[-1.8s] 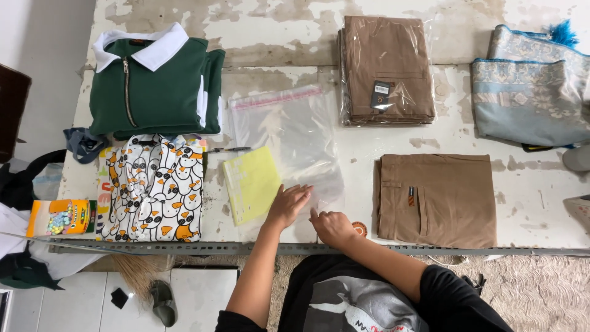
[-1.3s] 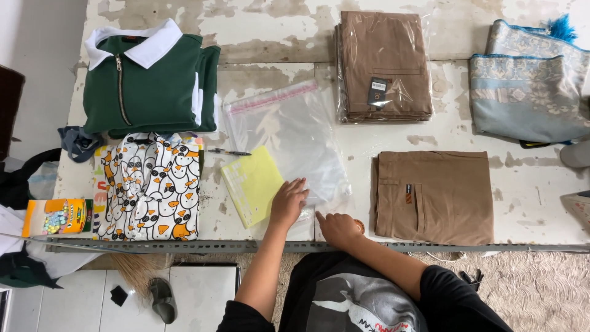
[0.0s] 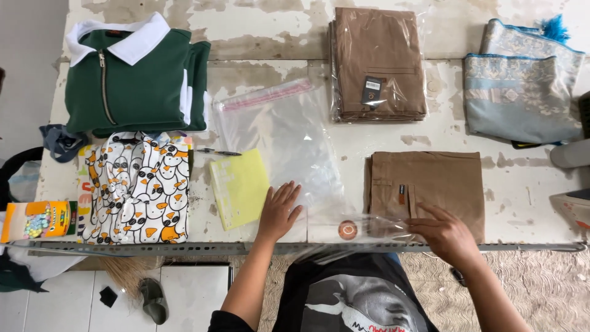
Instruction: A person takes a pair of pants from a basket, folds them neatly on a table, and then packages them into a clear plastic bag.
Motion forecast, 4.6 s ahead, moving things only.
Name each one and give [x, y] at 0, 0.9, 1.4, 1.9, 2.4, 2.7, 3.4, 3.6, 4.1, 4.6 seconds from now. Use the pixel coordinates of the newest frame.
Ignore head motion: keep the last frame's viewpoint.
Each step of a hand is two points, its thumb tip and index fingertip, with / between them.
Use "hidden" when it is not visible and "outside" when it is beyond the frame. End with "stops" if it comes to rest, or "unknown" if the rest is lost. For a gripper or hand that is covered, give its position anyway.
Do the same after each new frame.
folded brown pants: [427, 192] [427, 192] [427, 192] [427, 192] [427, 192] [427, 192] [446, 202] [460, 202] [471, 217] [505, 211]
clear plastic bag: [355, 232] [466, 201] [408, 193] [388, 199] [391, 194] [375, 189] [334, 185] [347, 184] [361, 174] [398, 178]
left hand: [301, 206]/[302, 187] [468, 259]/[430, 214] [400, 213]/[395, 201] [373, 216]/[363, 218] [454, 239]/[415, 212] [396, 222]/[379, 189] [374, 201]/[365, 189] [380, 198]/[372, 185] [388, 206]/[384, 192] [398, 211]/[390, 197]
right hand: [419, 231]/[412, 232] [534, 168]/[531, 166] [475, 197]/[452, 201] [434, 191]/[430, 194] [423, 208]/[419, 205] [417, 202]/[409, 176] [442, 178]/[448, 174] [467, 179]/[469, 170] [480, 193]/[482, 178] [415, 192]/[417, 175]

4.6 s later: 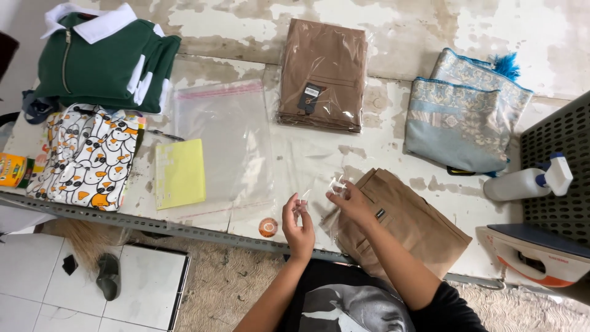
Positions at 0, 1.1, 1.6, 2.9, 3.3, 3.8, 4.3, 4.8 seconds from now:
folded brown pants: [401, 226] [401, 226] [394, 228] [355, 242] [354, 241] [363, 239] [360, 235] [359, 235]
clear plastic bag: [312, 180] [314, 187] [305, 195] [291, 179] [299, 178] [299, 188] stops
left hand: [302, 210]/[295, 195] [328, 249]/[312, 226] [303, 249]/[294, 227] [308, 200]/[299, 192] [314, 219]/[304, 195] [309, 242]/[286, 215] [301, 246]/[301, 238] [288, 244]/[291, 227]
right hand: [325, 196]/[340, 182] [316, 240]/[313, 235] [407, 178]/[412, 180] [332, 221]/[342, 218] [329, 208]/[340, 203] [341, 196]/[345, 179] [330, 193]/[354, 199] [331, 194]/[343, 186]

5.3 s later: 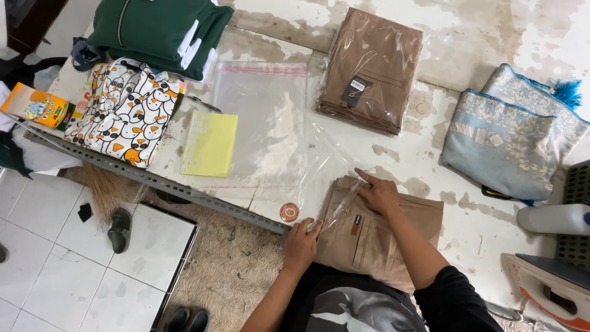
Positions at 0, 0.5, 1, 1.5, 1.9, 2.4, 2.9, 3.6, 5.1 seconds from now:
folded brown pants: [376, 232] [380, 222] [386, 216] [386, 218] [386, 218] [381, 216] [382, 214] [365, 217] [336, 226]
clear plastic bag: [327, 173] [331, 171] [329, 173] [329, 173] [329, 173] [323, 172] [328, 175] [325, 168] [320, 160]
left hand: [312, 234]/[323, 221] [305, 234]/[309, 217] [309, 226]/[301, 224] [311, 218]/[298, 217] [308, 221]/[297, 215] [310, 222]/[310, 226] [313, 225]/[309, 229] [326, 206]/[305, 204] [341, 191]/[344, 166]
right hand: [353, 189]/[355, 171] [371, 172]/[387, 176] [333, 253]/[345, 217] [347, 239]/[338, 218] [356, 246]/[325, 226] [349, 239]/[327, 221] [345, 240]/[324, 222] [405, 201]/[416, 201] [352, 188]/[361, 178]

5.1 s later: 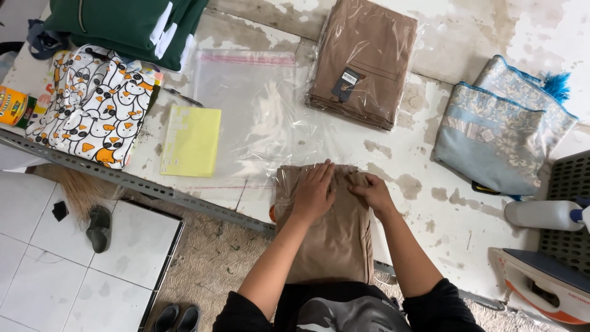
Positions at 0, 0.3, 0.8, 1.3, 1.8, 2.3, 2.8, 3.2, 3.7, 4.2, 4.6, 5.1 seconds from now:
folded brown pants: [326, 226] [326, 225] [322, 224] [323, 223] [322, 222] [318, 222] [318, 224] [319, 222] [321, 219] [336, 226] [341, 240] [349, 195]
clear plastic bag: [309, 157] [311, 157] [310, 156] [310, 158] [308, 158] [308, 155] [310, 170] [316, 191] [321, 206] [336, 223] [341, 243] [348, 198]
left hand: [332, 190]/[334, 164] [329, 182]/[338, 164] [344, 179]/[348, 169] [339, 188]/[348, 178] [340, 199]/[350, 188] [265, 185]/[253, 186] [270, 200]/[271, 199] [275, 236]/[275, 235] [267, 229]/[268, 223] [302, 228]/[301, 225] [312, 269]/[304, 264] [309, 242]/[303, 225]
right hand: [343, 186]/[351, 175] [341, 189]/[345, 176] [339, 185]/[341, 177] [344, 184]/[339, 173] [347, 180]/[354, 167] [357, 170]/[352, 172] [364, 197]/[360, 206] [370, 233]/[369, 245] [373, 222]/[378, 211] [370, 214]/[369, 215] [383, 264]/[378, 254] [368, 253]/[393, 227]

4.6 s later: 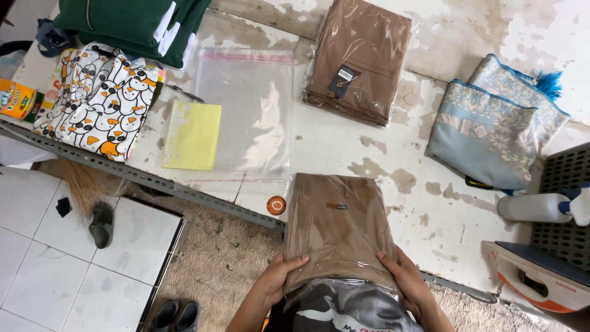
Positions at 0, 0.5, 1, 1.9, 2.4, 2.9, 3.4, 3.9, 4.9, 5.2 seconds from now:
folded brown pants: [337, 231] [346, 188] [343, 194] [345, 194] [360, 197] [375, 185] [366, 188] [361, 191] stops
clear plastic bag: [337, 233] [345, 192] [343, 197] [344, 197] [359, 198] [375, 187] [365, 192] [361, 193] stops
left hand: [309, 258]/[302, 254] [307, 233]/[301, 218] [292, 230]/[278, 208] [330, 232]/[316, 202] [333, 212]/[324, 197] [342, 224]/[324, 208] [356, 189]/[352, 161] [361, 164]/[367, 140] [334, 230]/[316, 199] [334, 231]/[313, 200]
right hand: [378, 253]/[373, 245] [364, 244]/[389, 220] [363, 244]/[414, 210] [341, 243]/[361, 206] [396, 225]/[396, 224] [396, 234]/[417, 221] [386, 195]/[411, 175] [377, 163]/[391, 144] [370, 236]/[395, 216] [361, 253]/[383, 222]

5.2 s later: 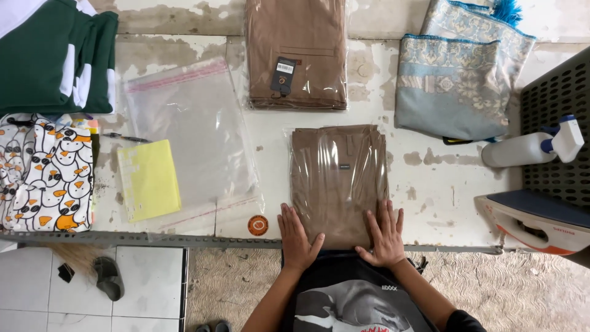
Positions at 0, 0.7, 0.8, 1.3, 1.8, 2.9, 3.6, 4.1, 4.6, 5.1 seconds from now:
folded brown pants: [338, 187] [342, 187] [342, 188] [340, 189] [349, 201] stops
clear plastic bag: [338, 189] [342, 192] [342, 192] [339, 193] [348, 204] stops
left hand: [323, 232]/[292, 208] [304, 254]/[303, 245] [306, 254]/[304, 260] [310, 258]/[304, 263] [303, 240]/[298, 239] [310, 215]/[307, 188] [307, 223]/[307, 198] stops
right hand: [355, 248]/[369, 211] [353, 265]/[358, 262] [346, 275]/[342, 266] [303, 237]/[311, 211] [301, 284]/[323, 239] [350, 279]/[354, 261] [334, 267]/[332, 248] [335, 254]/[337, 237] [330, 260]/[348, 239] [345, 244]/[350, 239]

